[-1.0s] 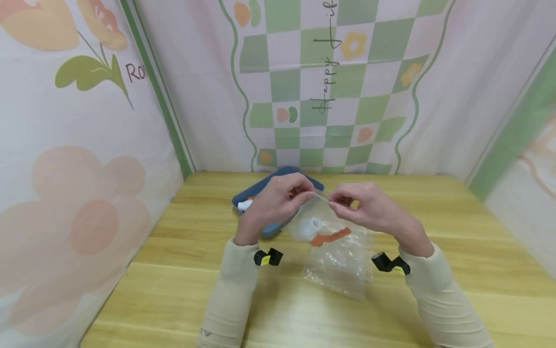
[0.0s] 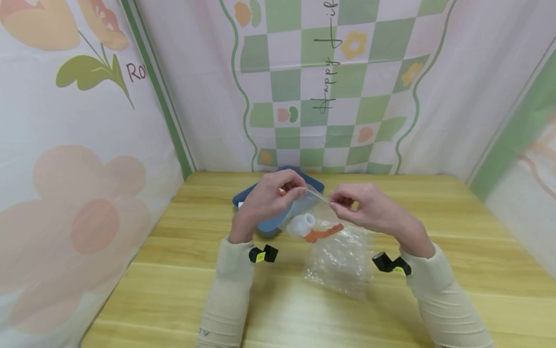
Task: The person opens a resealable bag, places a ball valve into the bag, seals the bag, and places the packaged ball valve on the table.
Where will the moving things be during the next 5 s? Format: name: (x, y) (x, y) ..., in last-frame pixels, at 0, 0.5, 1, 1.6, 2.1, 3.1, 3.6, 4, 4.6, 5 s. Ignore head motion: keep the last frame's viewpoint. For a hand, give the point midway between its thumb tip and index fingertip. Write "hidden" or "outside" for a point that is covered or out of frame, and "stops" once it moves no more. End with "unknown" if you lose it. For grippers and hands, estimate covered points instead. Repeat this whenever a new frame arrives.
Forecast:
clear zip bag containing a ball valve: (312, 219) (310, 218) (309, 216) (307, 215) (306, 214) (303, 211) (302, 210) (294, 206) (277, 199) (292, 197)
left hand: (317, 192) (313, 190) (311, 188) (307, 186) (303, 185) (298, 183) (297, 182) (290, 178) (276, 172) (288, 170)

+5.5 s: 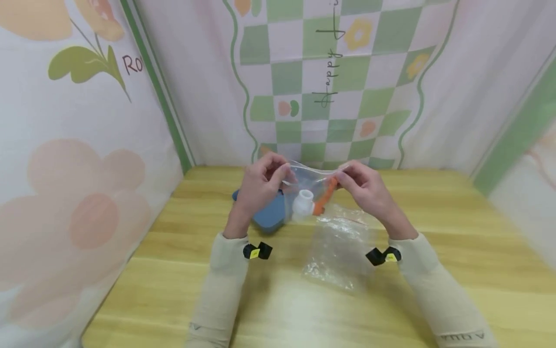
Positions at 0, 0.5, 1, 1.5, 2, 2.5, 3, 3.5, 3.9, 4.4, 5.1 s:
clear zip bag containing a ball valve: (310, 193) (346, 194) (390, 188) (404, 195) (408, 197) (408, 199) (413, 203) (413, 205) (416, 211) stops
empty clear zip bag: (337, 253) (337, 253) (337, 253) (337, 253) (337, 253) (337, 253) (337, 253) (335, 249) (334, 236) (321, 227) (315, 227)
left hand: (300, 168) (316, 187) (297, 190) (285, 198) (293, 198) (317, 209) (331, 229) (331, 229) (333, 216) (329, 206) (325, 202)
right hand: (347, 177) (378, 172) (420, 165) (431, 175) (430, 178) (430, 183) (438, 191) (426, 180) (394, 176) (353, 180) (354, 184)

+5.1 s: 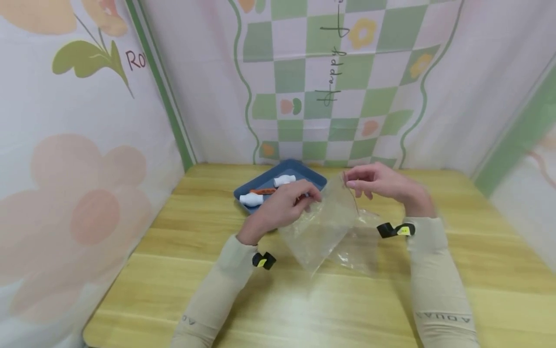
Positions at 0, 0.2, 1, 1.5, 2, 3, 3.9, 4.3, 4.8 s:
empty clear zip bag: (320, 223) (318, 222) (321, 203) (317, 202) (322, 202) (325, 214) (324, 214) (324, 215) (326, 208)
left hand: (328, 200) (326, 198) (318, 189) (321, 188) (334, 198) (330, 209) (331, 208) (339, 212) (335, 210)
right hand: (357, 182) (358, 187) (355, 186) (341, 192) (337, 195) (332, 201) (336, 200) (337, 203) (341, 204)

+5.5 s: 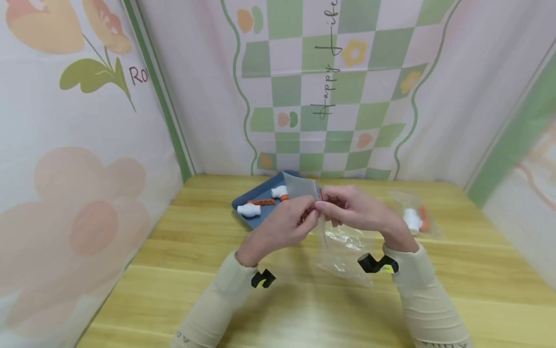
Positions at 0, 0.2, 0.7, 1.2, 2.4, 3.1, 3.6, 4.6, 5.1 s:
empty clear zip bag: (308, 201) (307, 200) (311, 205) (312, 208) (313, 208) (312, 207) (308, 203) (300, 206) (297, 206)
left hand: (327, 215) (328, 216) (327, 218) (324, 220) (321, 214) (311, 206) (304, 200) (292, 199) (287, 199)

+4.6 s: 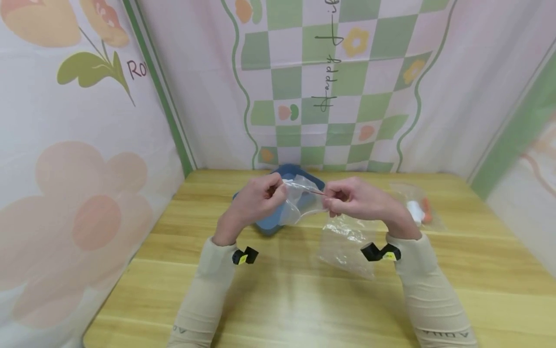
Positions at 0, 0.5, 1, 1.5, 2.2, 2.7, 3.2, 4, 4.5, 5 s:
empty clear zip bag: (301, 200) (298, 200) (294, 202) (295, 188) (298, 189) (300, 190) (307, 195) (313, 201) (316, 198) (319, 192)
left hand: (292, 193) (287, 193) (294, 191) (294, 186) (301, 185) (303, 185) (306, 199) (314, 214) (314, 212) (306, 200)
right hand: (337, 207) (337, 205) (337, 202) (326, 199) (321, 193) (321, 195) (323, 195) (316, 199) (317, 196) (322, 188)

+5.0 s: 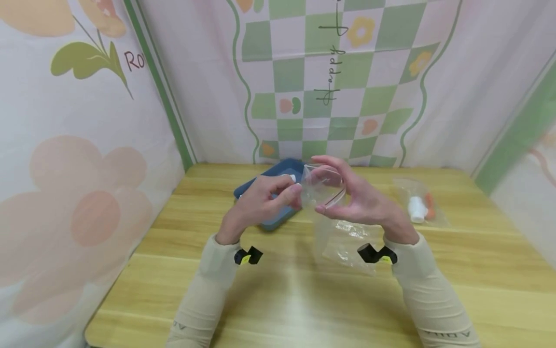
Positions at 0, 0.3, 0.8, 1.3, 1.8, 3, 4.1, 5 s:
white ball valve with orange handle: (249, 200) (249, 200) (249, 200) (257, 197) (258, 196) (264, 187) (268, 155) hidden
left hand: (308, 197) (295, 184) (276, 182) (273, 192) (275, 195) (279, 188) (284, 156) (297, 157)

